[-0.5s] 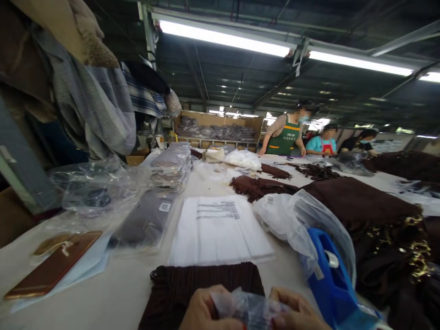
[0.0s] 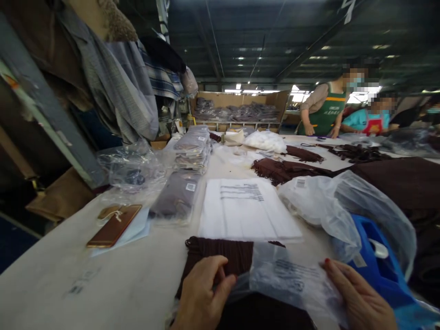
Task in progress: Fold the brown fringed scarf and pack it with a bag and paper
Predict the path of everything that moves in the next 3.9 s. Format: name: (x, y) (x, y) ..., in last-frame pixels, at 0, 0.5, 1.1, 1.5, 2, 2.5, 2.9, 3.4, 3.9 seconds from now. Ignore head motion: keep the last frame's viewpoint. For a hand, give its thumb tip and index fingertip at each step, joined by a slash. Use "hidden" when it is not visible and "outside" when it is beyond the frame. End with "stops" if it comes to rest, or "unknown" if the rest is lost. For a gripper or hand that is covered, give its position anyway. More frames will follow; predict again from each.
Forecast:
small clear plastic bag: (285, 280) (286, 268) (236, 274) (234, 276) (225, 279) (225, 284) (226, 284) (227, 282) (224, 280)
left hand: (231, 275)/(230, 269) (188, 274)/(193, 272) (211, 290)/(218, 274) (225, 289)/(234, 270) outside outside outside outside outside

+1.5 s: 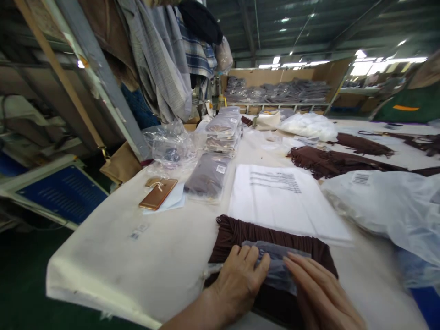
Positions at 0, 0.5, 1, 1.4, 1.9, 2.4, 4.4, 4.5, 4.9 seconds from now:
brown fringed scarf: (274, 284) (274, 284) (274, 284) (274, 284) (274, 284) (274, 284) (284, 240) (278, 235) (278, 235)
small clear plastic bag: (275, 264) (266, 262) (265, 265) (266, 265) (267, 264) (265, 262) (276, 250) stops
brown paper hang tag: hidden hidden hidden outside (178, 306) (180, 286) hidden hidden hidden
left hand: (259, 272)/(269, 257) outside/(191, 322) (206, 298)/(199, 304) (190, 299)/(186, 300) (186, 303)/(182, 294) (178, 292)/(168, 288) (239, 218)/(239, 217) (244, 216)/(246, 213) (248, 220)/(251, 207)
right hand: (301, 283)/(291, 261) (279, 287)/(271, 260) stops

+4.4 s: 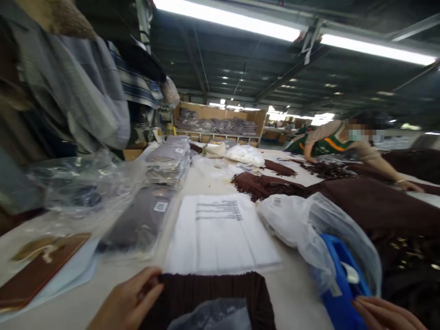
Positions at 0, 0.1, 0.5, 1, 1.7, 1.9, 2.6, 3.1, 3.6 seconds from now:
left hand: (167, 283)/(170, 278) (176, 276)/(182, 268) (188, 275)/(193, 252) (201, 257)/(204, 242) (197, 245)/(199, 249) (196, 246)/(196, 251) (190, 246)/(189, 249) (154, 246)/(163, 244) (160, 247)/(157, 245)

